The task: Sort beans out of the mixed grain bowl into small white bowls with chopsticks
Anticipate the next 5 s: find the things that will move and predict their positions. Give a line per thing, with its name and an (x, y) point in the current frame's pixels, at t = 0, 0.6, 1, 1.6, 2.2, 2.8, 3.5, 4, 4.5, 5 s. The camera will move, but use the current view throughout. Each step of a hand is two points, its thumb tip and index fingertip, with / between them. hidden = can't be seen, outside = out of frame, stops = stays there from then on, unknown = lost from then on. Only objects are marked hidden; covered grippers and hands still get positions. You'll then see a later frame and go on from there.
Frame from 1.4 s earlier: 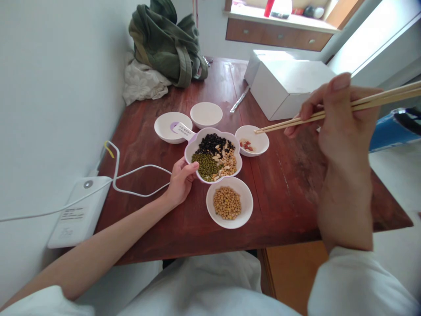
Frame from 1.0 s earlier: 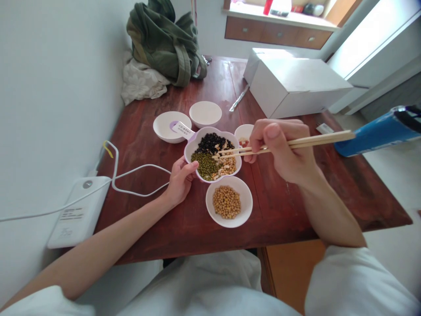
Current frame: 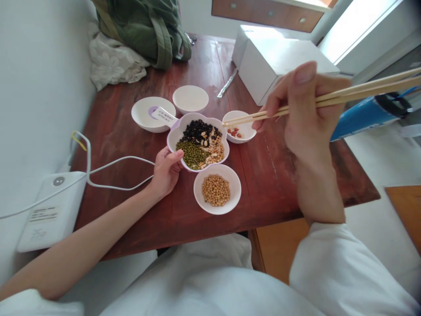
pair of wooden chopsticks: (286, 111) (279, 117) (257, 131) (255, 128) (256, 122) (285, 92) (244, 129) (244, 129) (287, 102) (253, 121)
right hand: (315, 61)/(268, 120) (291, 64)/(265, 129) (256, 97)/(245, 137) (255, 94)/(246, 139) (258, 90)/(246, 133) (301, 39)/(274, 101) (234, 110)/(237, 141) (234, 110)/(238, 138) (304, 51)/(271, 110) (258, 88)/(242, 134)

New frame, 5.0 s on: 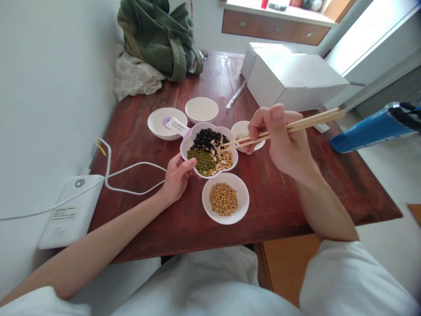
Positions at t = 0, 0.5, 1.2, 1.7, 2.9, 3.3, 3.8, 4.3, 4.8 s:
pair of wooden chopsticks: (266, 135) (256, 141) (281, 128) (260, 143) (301, 120) (259, 140) (256, 141) stops
right hand: (273, 108)/(255, 146) (256, 125)/(248, 150) (290, 93)/(265, 136) (247, 127)/(250, 152) (320, 65)/(290, 129) (259, 110)/(250, 147) (253, 121)/(247, 149) (247, 118)/(249, 147) (241, 126)/(245, 151)

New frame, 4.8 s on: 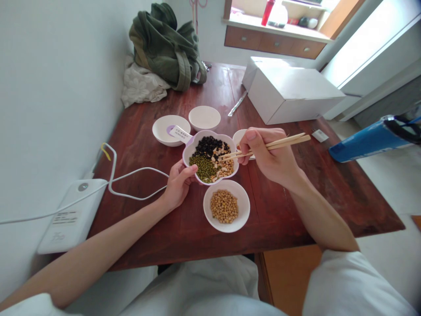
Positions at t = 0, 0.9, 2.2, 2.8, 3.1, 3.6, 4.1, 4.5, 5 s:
pair of wooden chopsticks: (257, 150) (280, 143) (255, 155) (258, 154) (261, 153) (271, 151) (259, 146) (264, 138) (288, 140)
right hand: (244, 136)/(246, 159) (282, 120)/(267, 154) (243, 143)/(248, 165) (249, 140)/(252, 163) (248, 138)/(248, 159) (271, 119)/(261, 157) (270, 108)/(261, 140) (295, 87)/(274, 129) (319, 117)/(294, 136)

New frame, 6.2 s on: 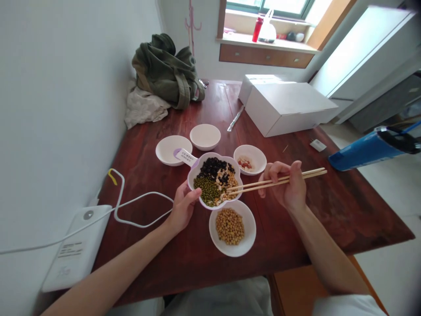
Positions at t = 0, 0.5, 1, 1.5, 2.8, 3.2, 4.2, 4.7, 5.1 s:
pair of wooden chopsticks: (272, 183) (275, 191) (276, 194) (285, 194) (267, 194) (298, 181) (271, 205) (267, 205) (278, 198)
right hand: (298, 160)/(274, 186) (300, 173)/(273, 192) (300, 178)/(273, 195) (316, 186)/(275, 195) (260, 183)/(261, 198) (306, 157)/(285, 182) (267, 201)/(264, 208) (260, 202)/(259, 210) (278, 185)/(266, 199)

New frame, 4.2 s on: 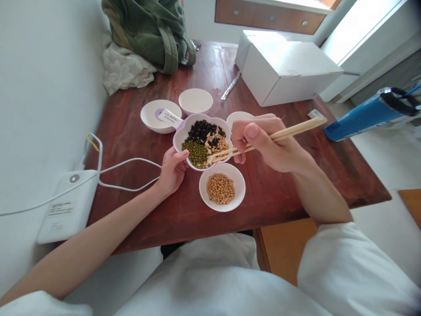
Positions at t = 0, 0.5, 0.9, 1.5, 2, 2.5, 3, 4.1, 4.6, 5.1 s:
pair of wooden chopsticks: (253, 145) (249, 147) (262, 138) (276, 102) (264, 138) (248, 140) (264, 129) (257, 131) (251, 134) (252, 133)
right hand: (247, 131)/(248, 156) (240, 135)/(243, 159) (260, 110)/(251, 147) (275, 68)/(269, 104) (265, 111)/(256, 148) (254, 115)/(244, 149) (263, 91)/(256, 138) (261, 92)/(250, 137) (255, 102)/(246, 142) (255, 101)/(244, 140)

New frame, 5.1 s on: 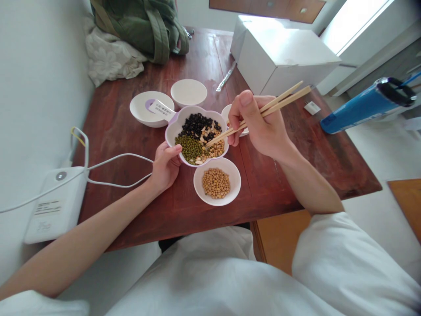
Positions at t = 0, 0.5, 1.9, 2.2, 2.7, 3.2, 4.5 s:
pair of wooden chopsticks: (246, 124) (254, 117) (242, 139) (250, 135) (260, 121) (258, 113) (237, 130)
right hand: (247, 86)/(237, 131) (259, 76)/(247, 125) (223, 126)/(235, 149) (232, 119)/(240, 148) (258, 84)/(250, 129) (260, 71)/(252, 116) (246, 88)/(235, 138)

